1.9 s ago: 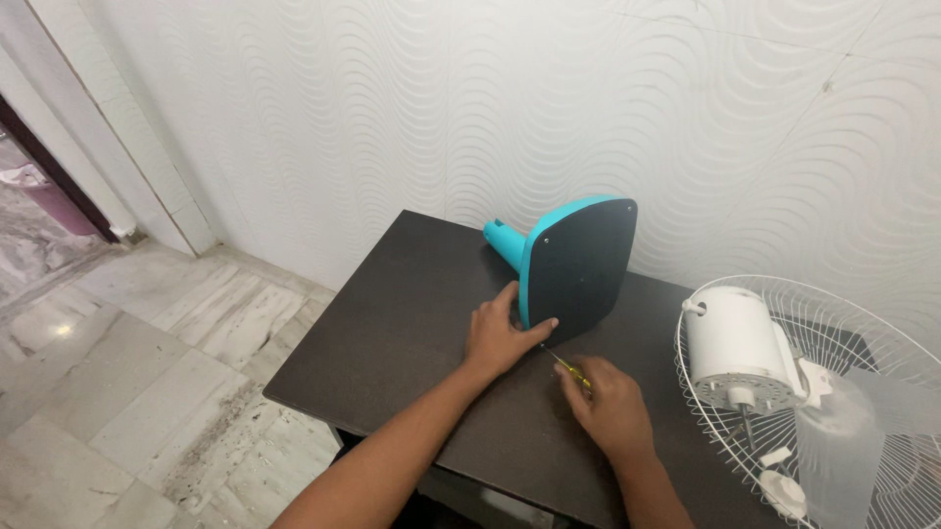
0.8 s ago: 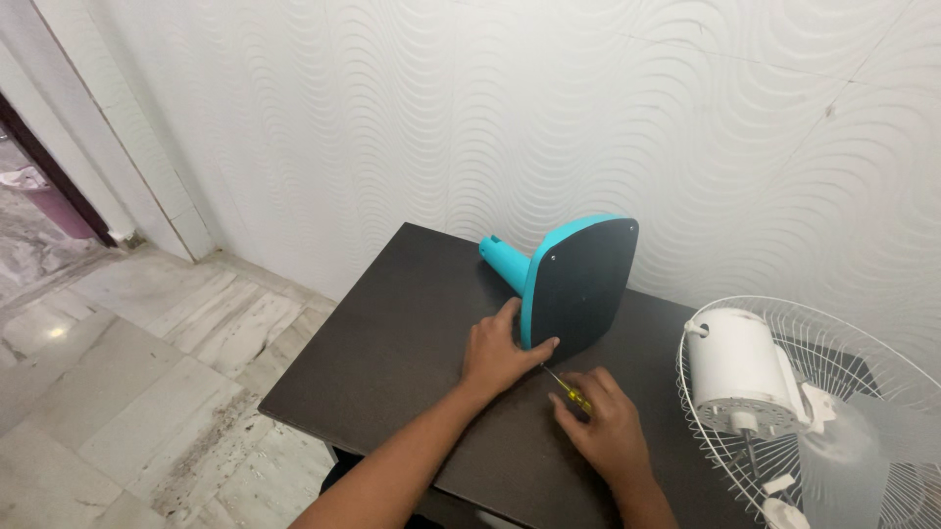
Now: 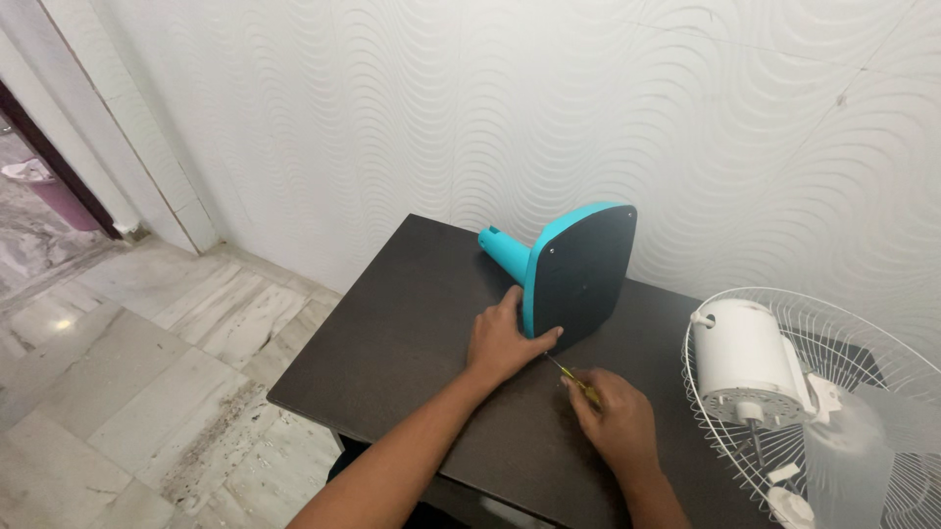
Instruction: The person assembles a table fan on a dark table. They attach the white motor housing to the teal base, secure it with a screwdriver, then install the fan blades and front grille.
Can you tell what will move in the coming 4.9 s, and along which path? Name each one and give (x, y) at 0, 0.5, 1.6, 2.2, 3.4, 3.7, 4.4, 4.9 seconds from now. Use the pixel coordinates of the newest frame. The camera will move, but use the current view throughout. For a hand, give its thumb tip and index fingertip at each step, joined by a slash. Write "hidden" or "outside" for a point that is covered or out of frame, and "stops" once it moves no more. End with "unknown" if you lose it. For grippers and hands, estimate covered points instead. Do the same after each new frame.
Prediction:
teal fan base: (566, 270) (559, 273) (557, 269) (559, 273) (552, 272) (554, 275) (519, 302) (533, 324)
yellow-handled screwdriver: (573, 379) (577, 380) (577, 380) (576, 388) (579, 387) (582, 385) (624, 398) (637, 415)
left hand: (560, 334)/(531, 305) (558, 336)/(529, 305) (559, 335)/(532, 298) (558, 339)/(536, 304) (556, 325)/(537, 296) (559, 327)/(538, 295) (477, 345)/(495, 315) (461, 348)/(496, 324)
right hand: (567, 384)/(579, 382) (571, 386)/(576, 373) (570, 385)/(576, 377) (564, 386)/(574, 384) (560, 375)/(565, 377) (562, 373)/(568, 379) (621, 422)/(628, 408) (624, 421)/(635, 399)

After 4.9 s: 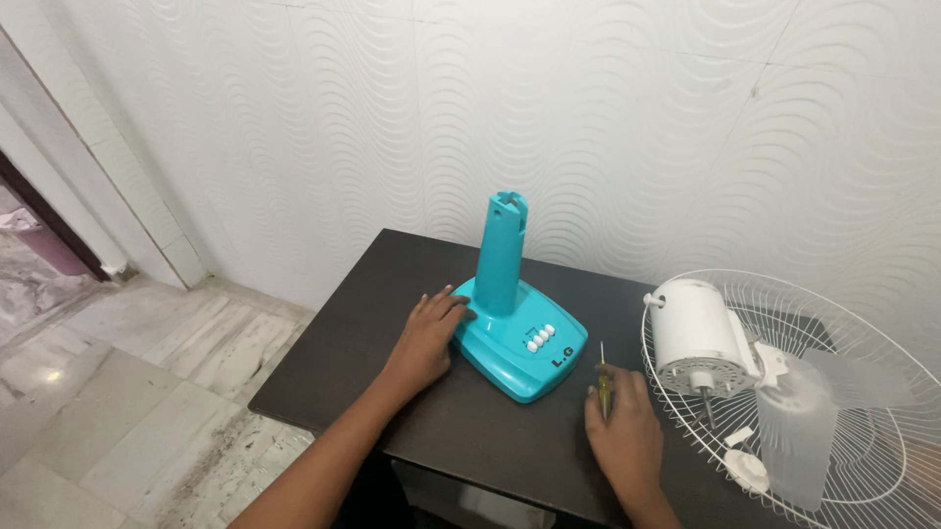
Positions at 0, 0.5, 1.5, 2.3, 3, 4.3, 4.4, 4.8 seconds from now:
teal fan base: (504, 312) (509, 311) (513, 289) (521, 283) stops
yellow-handled screwdriver: (604, 385) (611, 378) (579, 383) (568, 398) (564, 394) (580, 336) (570, 326) (556, 321)
left hand: (440, 339)/(470, 314) (532, 285)/(491, 252) (473, 277)/(480, 281) (531, 361)/(512, 303) (524, 364)/(510, 315) (528, 338)/(487, 281) (525, 332)/(488, 268) (526, 320)/(510, 262)
right hand: (593, 391)/(602, 371) (603, 390)/(621, 364) (580, 397)/(577, 366) (562, 406)/(560, 385) (561, 404)/(558, 385) (572, 344)/(571, 324) (561, 334)/(561, 310) (551, 330)/(545, 306)

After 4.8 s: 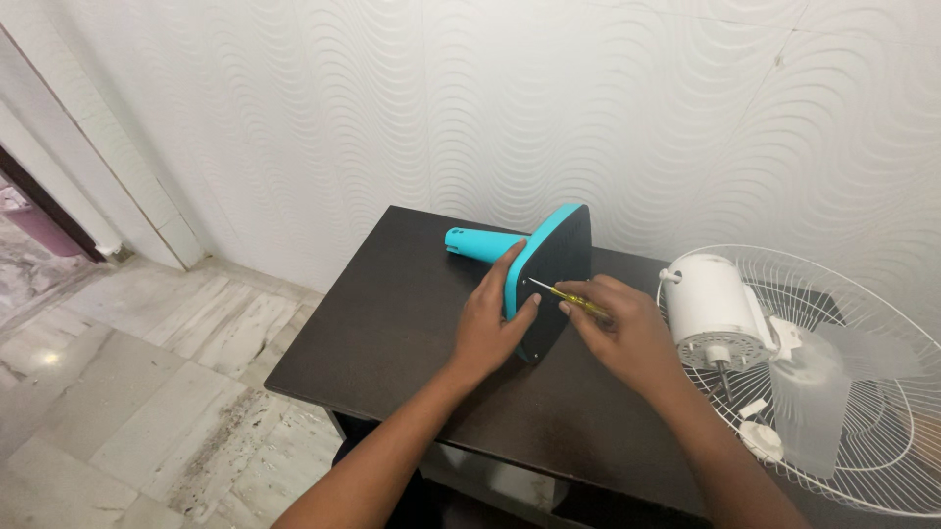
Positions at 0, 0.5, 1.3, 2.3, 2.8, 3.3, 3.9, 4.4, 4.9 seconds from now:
teal fan base: (537, 263) (538, 262) (525, 254) (530, 295) stops
yellow-handled screwdriver: (569, 298) (564, 302) (585, 335) (625, 371) stops
left hand: (538, 298)/(520, 239) (535, 297)/(517, 240) (518, 324)/(537, 268) (540, 292)/(515, 284) (544, 273)/(528, 228) (545, 278)/(522, 232) stops
right hand: (564, 308)/(558, 284) (560, 311)/(554, 288) (573, 338)/(568, 323) (611, 388)/(626, 362) (609, 389)/(620, 358) (623, 399)/(642, 367) (699, 347)/(785, 316) (676, 327)/(749, 300) (702, 330)/(770, 289)

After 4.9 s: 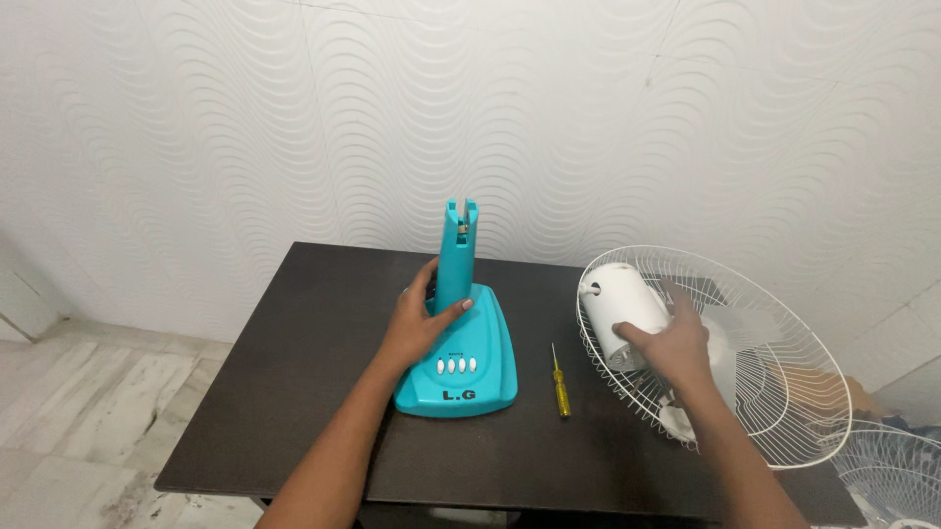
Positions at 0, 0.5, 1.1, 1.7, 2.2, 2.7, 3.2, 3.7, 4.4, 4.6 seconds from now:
teal fan base: (456, 325) (457, 322) (454, 323) (452, 322) (450, 325) (450, 325) (390, 316) (352, 320) stops
white motor housing: (623, 312) (609, 313) (605, 306) (608, 314) (607, 312) (652, 298) (648, 315) (528, 315) (508, 317) (512, 319)
left hand: (471, 302)/(442, 258) (471, 302)/(442, 258) (469, 302)/(439, 259) (463, 299)/(428, 273) (567, 376)/(583, 344) (563, 375)/(575, 323) (454, 356)/(453, 324) (481, 402)/(459, 307) (464, 375)/(453, 328) (467, 376)/(455, 328)
right hand: (619, 331)/(668, 286) (625, 323)/(662, 303) (584, 333)/(642, 294) (595, 338)/(642, 302) (592, 346)/(643, 300) (659, 321)/(692, 293) (711, 345)/(650, 323) (581, 332)/(522, 323) (566, 333)/(518, 326) (570, 335)/(528, 324)

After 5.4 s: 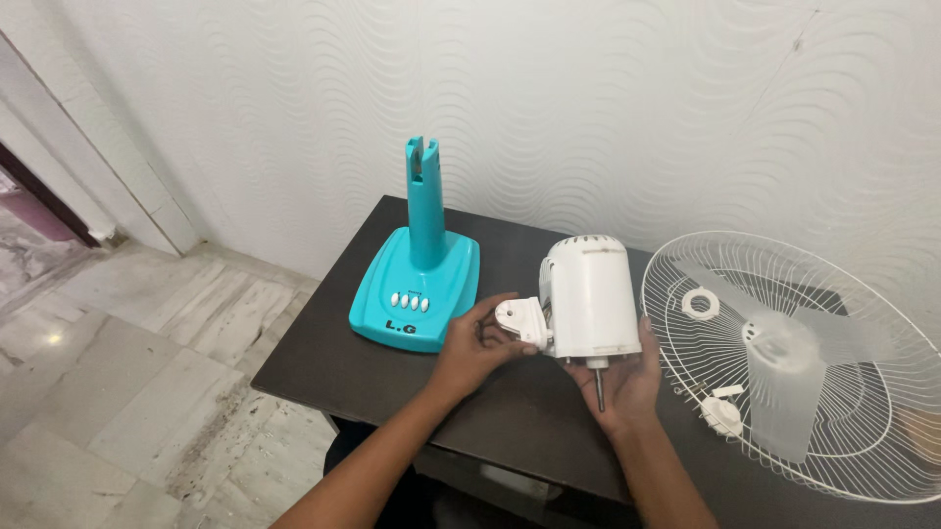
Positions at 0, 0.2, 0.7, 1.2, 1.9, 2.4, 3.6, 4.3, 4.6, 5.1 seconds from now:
white motor housing: (590, 298) (582, 293) (580, 288) (592, 289) (587, 292) (577, 293) (570, 302) (565, 305) (562, 305) (559, 282)
left hand: (532, 346)/(519, 292) (530, 342)/(511, 286) (529, 338)/(506, 279) (510, 316)/(502, 282) (528, 339)/(531, 301) (526, 346)/(525, 336) (524, 354)/(519, 341) (524, 356)/(509, 295) (528, 364)/(509, 295) (435, 243)/(395, 173)
right hand: (652, 315)/(598, 300) (648, 318)/(592, 305) (630, 319)/(593, 305) (653, 315)/(602, 304) (642, 315)/(597, 306) (613, 320)/(601, 306) (605, 328)/(612, 304) (566, 340)/(630, 299) (541, 364)/(566, 302) (565, 332)/(572, 276)

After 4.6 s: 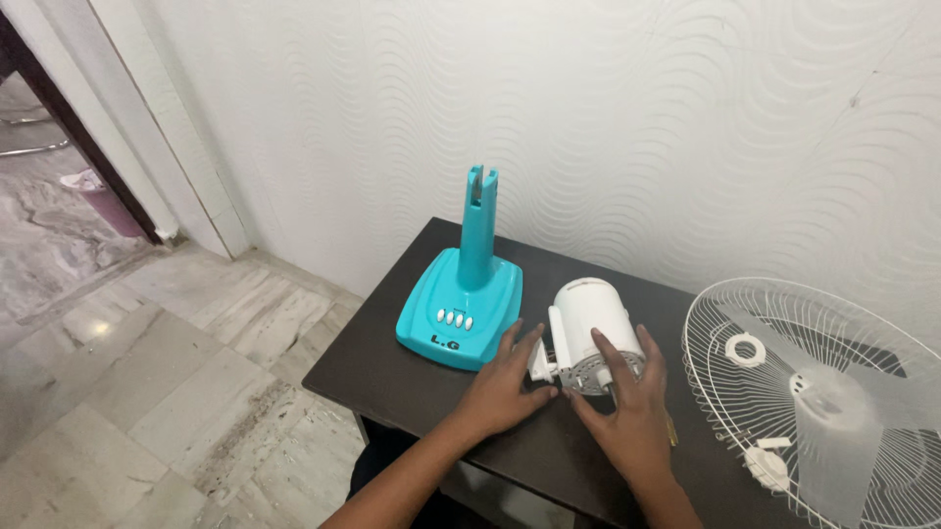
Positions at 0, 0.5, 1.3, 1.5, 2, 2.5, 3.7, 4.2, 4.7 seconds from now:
teal fan base: (469, 284) (470, 289) (545, 312) (659, 385) (825, 460) (762, 352) (603, 294) (595, 287) (607, 300)
white motor housing: (594, 334) (591, 311) (611, 318) (611, 318) (574, 323) (466, 278) (430, 280) stops
left hand: (555, 389)/(542, 318) (474, 262)/(443, 193) (579, 317)/(574, 233) (651, 373)/(669, 290) (529, 386)/(640, 324) (476, 345)/(513, 252) (482, 317)/(445, 227) (485, 297)/(438, 227) (483, 294)/(438, 230)
right hand: (569, 390)/(600, 330) (593, 361)/(606, 307) (575, 323)/(622, 241) (651, 306)/(686, 263) (744, 407)/(792, 339) (642, 366)/(607, 307) (538, 331)/(529, 321) (539, 321)/(531, 313) (516, 316)/(524, 306)

